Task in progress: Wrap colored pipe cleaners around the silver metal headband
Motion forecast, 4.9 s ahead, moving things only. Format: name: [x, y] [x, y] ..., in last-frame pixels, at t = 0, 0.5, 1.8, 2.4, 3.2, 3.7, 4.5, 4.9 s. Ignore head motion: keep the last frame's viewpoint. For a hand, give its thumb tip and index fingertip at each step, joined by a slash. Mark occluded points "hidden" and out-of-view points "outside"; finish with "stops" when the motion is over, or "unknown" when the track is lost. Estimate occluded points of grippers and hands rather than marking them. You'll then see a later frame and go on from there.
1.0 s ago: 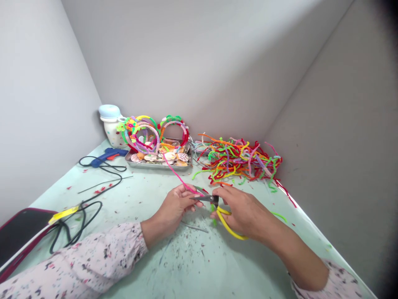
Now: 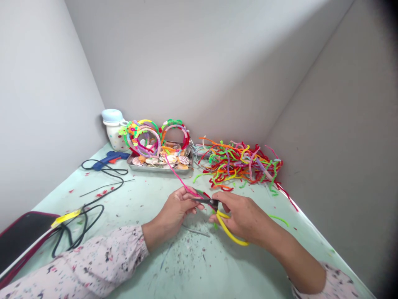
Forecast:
scissors with red and yellow handles: [215, 203] [214, 204] [217, 200] [247, 197] stops
pink pipe cleaner: [183, 184] [182, 183] [184, 185] [183, 182] [189, 188] [185, 183] [203, 199] [205, 199]
left hand: [202, 203]/[198, 195] [201, 201]/[198, 194] [202, 199]/[198, 194] [197, 190]/[192, 186] [198, 192]/[197, 193] [191, 184]/[192, 188] [183, 177]/[184, 181] [184, 178]/[185, 181]
right hand: [212, 220]/[213, 204] [211, 217]/[214, 209] [214, 209]/[215, 201] [251, 198]/[241, 189] [212, 211]/[208, 219] [214, 212]/[210, 223] [229, 224]/[225, 235] [236, 225]/[232, 236]

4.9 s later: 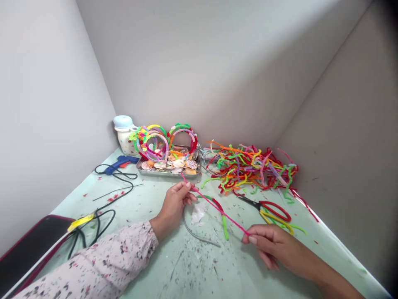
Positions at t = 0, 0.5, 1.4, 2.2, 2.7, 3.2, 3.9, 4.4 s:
pink pipe cleaner: [215, 206] [220, 208] [227, 214] [236, 238] [220, 238] [241, 184] [244, 182] [244, 183]
left hand: [193, 184]/[194, 187] [195, 185]/[196, 188] [192, 185]/[191, 187] [194, 186]/[196, 187] [199, 190]/[199, 192] [206, 197]/[206, 202] [208, 201]/[206, 206] [211, 202]/[216, 213]
right hand: [249, 236]/[245, 247] [256, 235]/[252, 248] [267, 242]/[263, 253] [273, 231]/[256, 234] [208, 213]/[206, 203] [220, 193]/[219, 192] [226, 190]/[225, 201] [227, 194]/[225, 203]

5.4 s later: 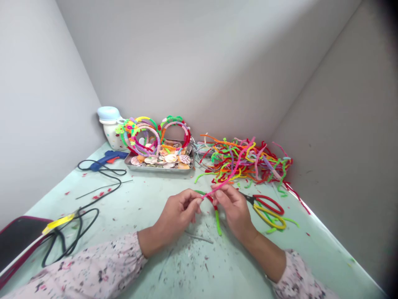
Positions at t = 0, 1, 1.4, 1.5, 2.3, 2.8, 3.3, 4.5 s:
pink pipe cleaner: [233, 173] [238, 174] [245, 182] [250, 194] [247, 177] [259, 181] [262, 199] [256, 191]
partly wrapped silver metal headband: [201, 193] [201, 193] [201, 193] [201, 193] [201, 193] [207, 196] [203, 192] [208, 200]
left hand: [201, 200]/[203, 204] [200, 203]/[198, 211] [200, 202]/[198, 211] [200, 202]/[198, 211] [186, 194]/[186, 190] [194, 194]/[195, 197] [191, 189]/[191, 192] [198, 197]/[197, 199]
right hand: [218, 190]/[213, 190] [213, 197]/[210, 195] [208, 200]/[205, 201] [209, 200]/[206, 203] [212, 190]/[211, 192] [220, 185]/[219, 186] [219, 191]/[215, 193] [215, 187]/[208, 191]

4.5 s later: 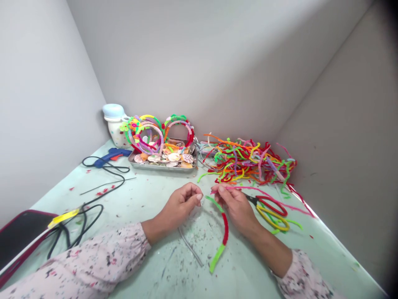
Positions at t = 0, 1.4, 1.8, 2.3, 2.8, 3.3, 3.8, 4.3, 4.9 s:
pink pipe cleaner: [261, 191] [232, 165] [232, 168] [226, 171] [229, 169] [231, 171] [233, 170] [243, 176] [230, 169]
partly wrapped silver metal headband: [211, 199] [214, 207] stops
left hand: [202, 196]/[201, 198] [207, 203]/[206, 209] [210, 204]/[204, 214] [209, 202]/[208, 210] [207, 202]/[206, 210] [206, 202]/[205, 209] stops
right hand: [219, 187]/[212, 190] [210, 192]/[207, 194] [210, 194]/[207, 196] [212, 204]/[206, 193] [212, 205]/[206, 193] [211, 206]/[205, 193] [211, 205]/[205, 190] [211, 195]/[207, 190] [209, 195]/[205, 192]

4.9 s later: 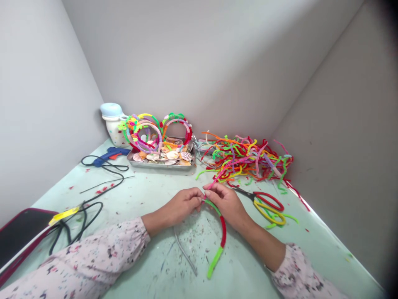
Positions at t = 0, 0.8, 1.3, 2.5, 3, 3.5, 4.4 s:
right hand: [206, 191]/[203, 189] [209, 202]/[202, 189] [208, 202]/[203, 190] [209, 192]/[204, 188] [209, 194]/[203, 187] stops

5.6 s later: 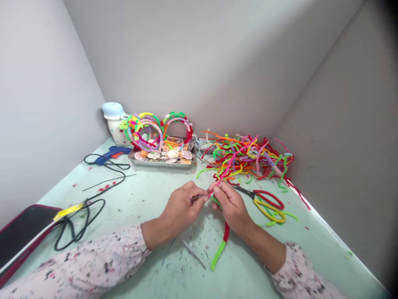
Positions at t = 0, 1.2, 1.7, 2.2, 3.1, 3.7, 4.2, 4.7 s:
pink pipe cleaner: [229, 165] [230, 166] [238, 163] [238, 165] [233, 158] [229, 157] [227, 161] [229, 165]
partly wrapped silver metal headband: [215, 200] [213, 198] [213, 199] [213, 199] [212, 199] [213, 203] [216, 206] [219, 209]
left hand: [205, 198]/[212, 199] [205, 195]/[209, 196] [204, 196]/[209, 198] [204, 196]/[208, 198] [204, 196]/[207, 199] [205, 198]/[209, 202] [208, 201]/[210, 205] [209, 204]/[212, 208]
right hand: [216, 187]/[208, 190] [211, 196]/[208, 191] [211, 195]/[208, 195] [209, 195]/[207, 195] [211, 195]/[207, 197] [212, 197]/[208, 202] [212, 198]/[211, 204] [215, 201]/[214, 205]

